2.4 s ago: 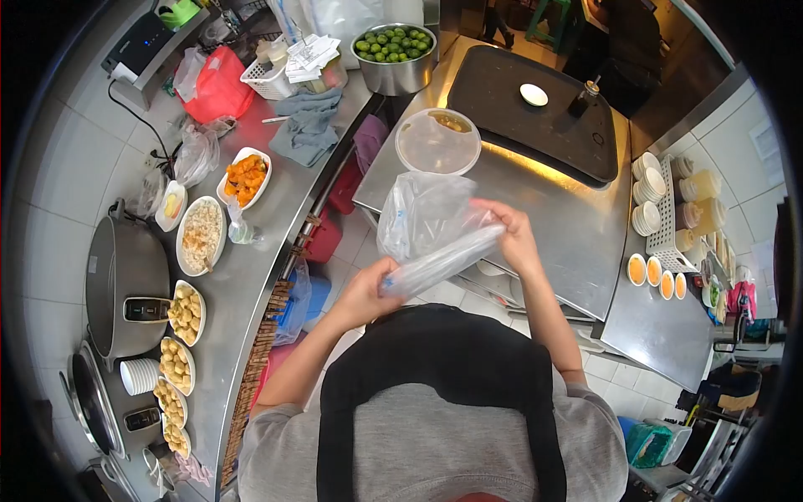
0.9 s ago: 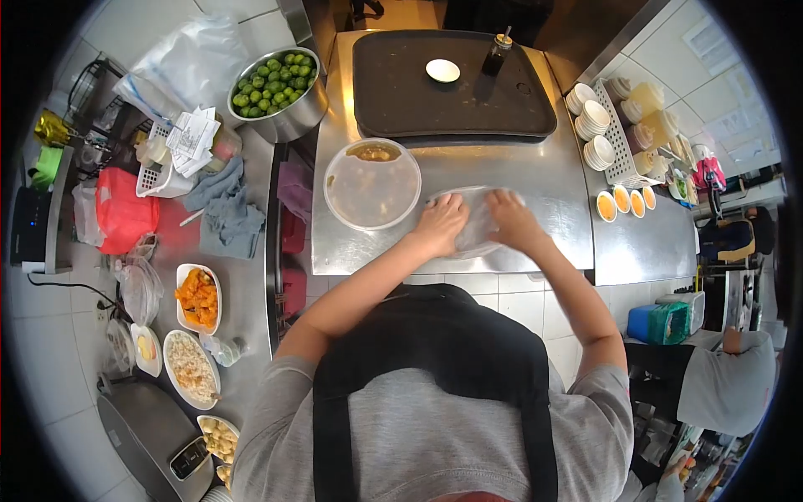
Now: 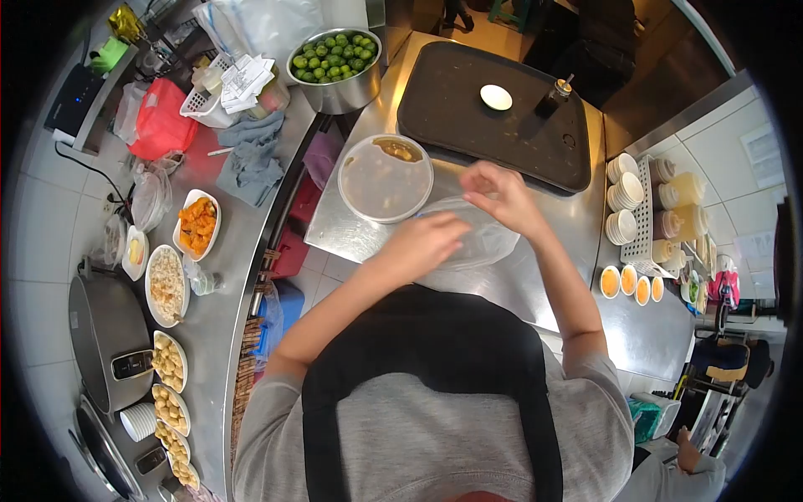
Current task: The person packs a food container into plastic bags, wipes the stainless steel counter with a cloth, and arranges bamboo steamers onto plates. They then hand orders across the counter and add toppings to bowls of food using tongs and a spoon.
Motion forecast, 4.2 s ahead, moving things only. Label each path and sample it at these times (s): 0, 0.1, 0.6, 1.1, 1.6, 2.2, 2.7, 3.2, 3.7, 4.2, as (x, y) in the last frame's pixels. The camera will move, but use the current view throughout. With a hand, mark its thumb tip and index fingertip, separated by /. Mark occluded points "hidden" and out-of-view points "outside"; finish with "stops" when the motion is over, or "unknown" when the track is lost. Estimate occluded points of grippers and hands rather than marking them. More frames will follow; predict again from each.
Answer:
clear plastic bag: (474, 235) (474, 235) (474, 235) (459, 236) (449, 238) (480, 209) (477, 230) (489, 219) (476, 196) (478, 201)
round lidded food container: (385, 178) (385, 178) (390, 175) (472, 230) (445, 205) stops
left hand: (450, 251)/(463, 227) (388, 215)/(382, 182) (380, 223)/(354, 152) (449, 282)/(431, 191) (435, 235)/(419, 191) (464, 209)/(457, 220) (453, 203)/(445, 219) (436, 228)/(436, 215) (418, 150)/(423, 146) (478, 210)/(494, 212)
right hand: (467, 211)/(462, 180) (444, 201)/(437, 150) (428, 206)/(419, 119) (504, 272)/(516, 170) (515, 236)/(526, 187) (475, 236)/(480, 236) (505, 203)/(530, 184) (574, 179)/(577, 180) (447, 210)/(434, 182) (510, 246)/(508, 234)

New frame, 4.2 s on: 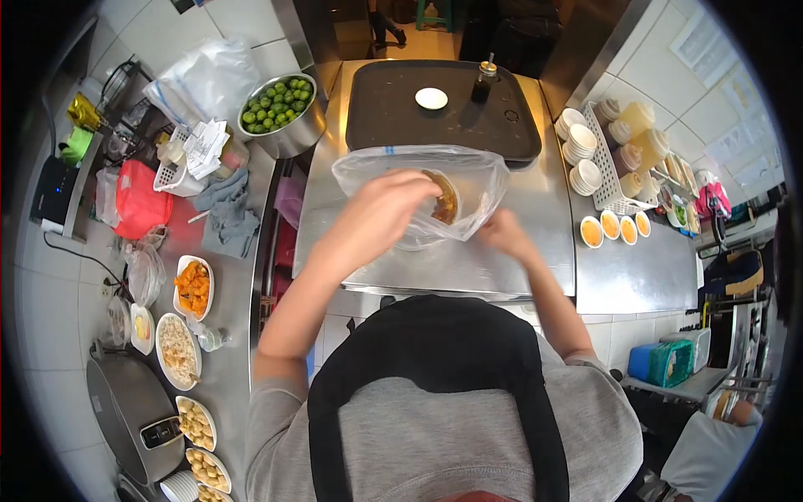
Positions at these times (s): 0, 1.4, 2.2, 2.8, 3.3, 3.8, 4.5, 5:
clear plastic bag: (427, 191) (395, 183) (393, 202) (400, 193) (399, 208) (407, 217) (413, 208) (393, 212)
left hand: (419, 193)/(434, 191) (368, 153)/(364, 156) (406, 204)/(409, 179) (412, 180)/(411, 166) (413, 186)/(405, 164) (406, 197)/(410, 178) (406, 202)/(411, 193) (384, 185)/(382, 181)
right hand: (478, 227)/(474, 217) (391, 240)/(400, 168) (423, 209)/(420, 179) (414, 179)/(411, 145) (386, 165)/(379, 157) (419, 199)/(399, 177) (425, 166)/(439, 170) (418, 179)/(415, 175)

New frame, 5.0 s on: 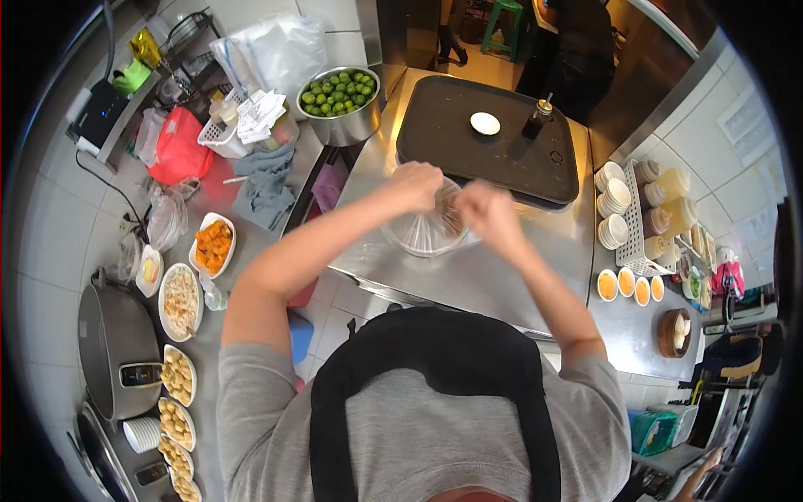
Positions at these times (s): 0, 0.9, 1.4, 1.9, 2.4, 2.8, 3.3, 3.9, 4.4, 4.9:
left hand: (426, 195)/(425, 190) (437, 205)/(425, 197) (419, 201)/(414, 198) (409, 197)/(405, 194) (412, 198)/(411, 194) (411, 206)/(412, 200) (417, 202)/(414, 187) (489, 249)/(482, 221) (631, 372)/(648, 358) (662, 353)/(678, 339)
right hand: (461, 196)/(459, 192) (433, 189)/(430, 182) (426, 197)/(419, 189) (418, 199)/(420, 189) (427, 199)/(425, 191) (422, 189)/(422, 186) (420, 187)/(422, 187) (596, 346)/(598, 334) (638, 406)/(639, 401) (694, 373)/(695, 368)

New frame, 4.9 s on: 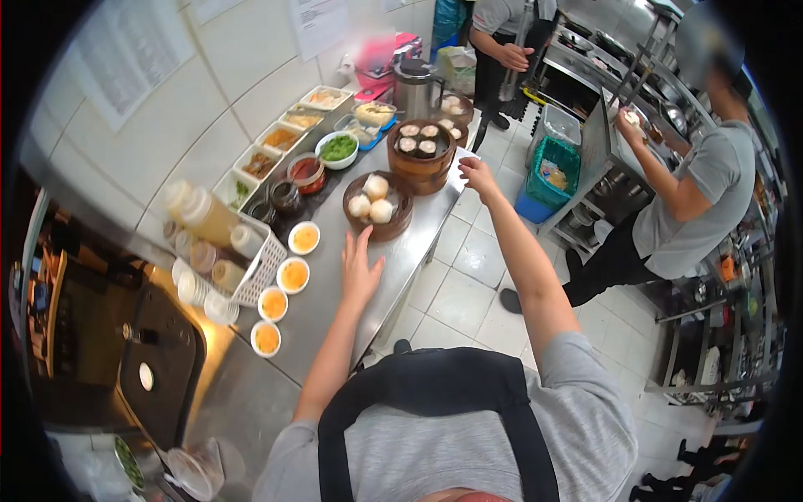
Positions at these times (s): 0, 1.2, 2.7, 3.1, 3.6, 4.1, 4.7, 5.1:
red carrier bag: hidden hidden hidden hidden (481, 158) (495, 143) (484, 290) (479, 442)
white plastic drawer: hidden (487, 150) (487, 150) (479, 138) (495, 148) (491, 154) (464, 176) hidden
left hand: (381, 256)/(368, 225) (397, 344)/(357, 330) (479, 266)/(471, 249) (517, 187)/(510, 178) (483, 155)/(480, 150) (498, 146)/(499, 145) (504, 295)/(497, 286) (518, 438)/(510, 430)
right hand: (459, 164)/(456, 159) (542, 198)/(539, 177) (482, 156)/(478, 160) (478, 146)/(468, 155) (516, 167)/(506, 174) (515, 166)/(504, 173) (450, 199)/(447, 215) (406, 454)/(421, 462)

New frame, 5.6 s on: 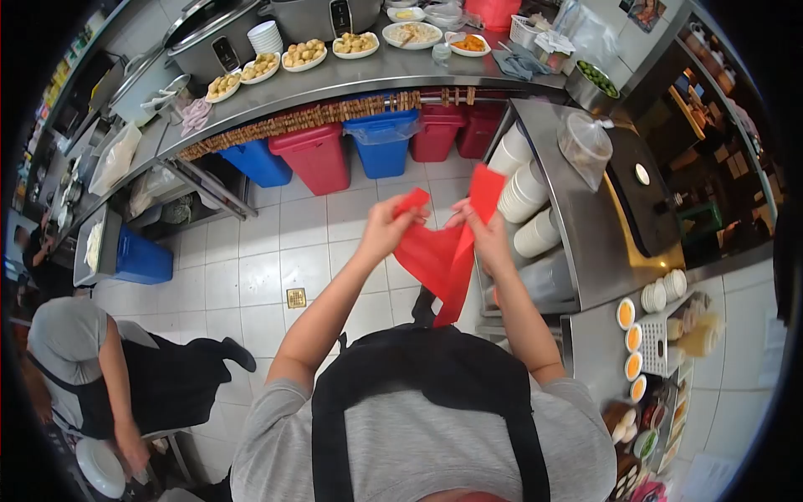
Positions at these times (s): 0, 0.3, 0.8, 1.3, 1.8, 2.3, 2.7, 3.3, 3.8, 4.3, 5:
red carrier bag: (445, 255) (456, 162) (470, 89) (474, 80) (461, 84) (452, 85) (456, 87) (450, 90) (443, 101) (444, 97) (458, 103)
left hand: (422, 213)/(425, 199) (408, 125)/(410, 120) (445, 86)/(459, 67) (463, 64)/(462, 63) (460, 70)/(460, 72) (463, 73)/(464, 71) (463, 73)/(463, 75) (440, 78)/(434, 87) (383, 125)/(373, 134) (434, 71)/(436, 61) (431, 79)/(436, 80)
right hand: (467, 200)/(455, 204) (488, 108)/(478, 114) (481, 60)/(473, 66) (500, 46)/(510, 43) (469, 79)/(471, 82) (470, 73)/(471, 78) (469, 71)/(470, 77) (475, 64)/(473, 68) (495, 52)/(493, 54) (474, 68)/(474, 58) (493, 107)/(493, 99)

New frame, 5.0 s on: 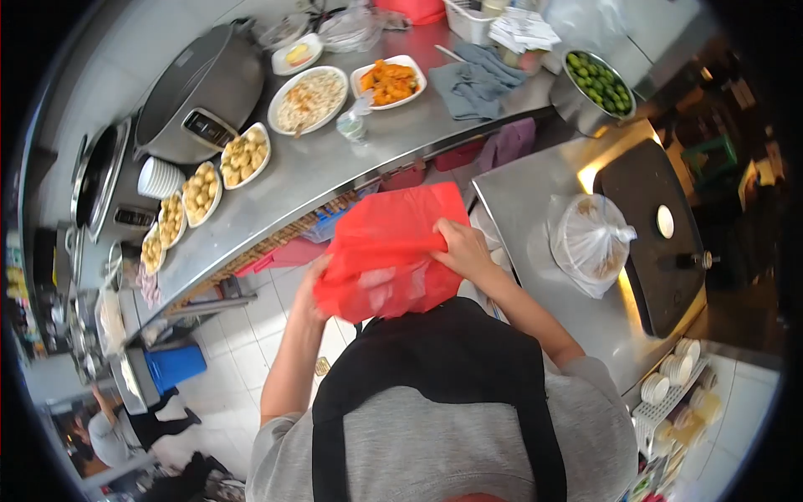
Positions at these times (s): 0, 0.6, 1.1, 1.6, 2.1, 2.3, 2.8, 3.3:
clear plastic bag: (590, 242) (590, 242) (590, 242) (592, 245) (701, 292) (633, 272) (594, 275) (589, 269)
round lidded food container: (590, 238) (590, 238) (590, 238) (593, 245) (704, 286) (637, 267) (590, 275) (586, 270)
red carrier bag: (391, 251) (513, 265) (518, 239) (522, 187) (591, 267) (588, 236) (569, 257) (569, 257)
left hand: (336, 259)/(346, 246) (460, 188)/(485, 196) (491, 157)/(504, 178) (491, 97)/(515, 113) (595, 183)/(611, 201) (597, 195)/(613, 215) (579, 176)/(592, 167) (389, 128)/(374, 104)
right hand: (444, 238)/(441, 229) (609, 319)/(595, 313) (546, 278)/(556, 253) (615, 233)/(619, 232) (759, 271)/(748, 277) (703, 250)/(691, 259) (619, 250)/(617, 258) (623, 265)/(637, 255)

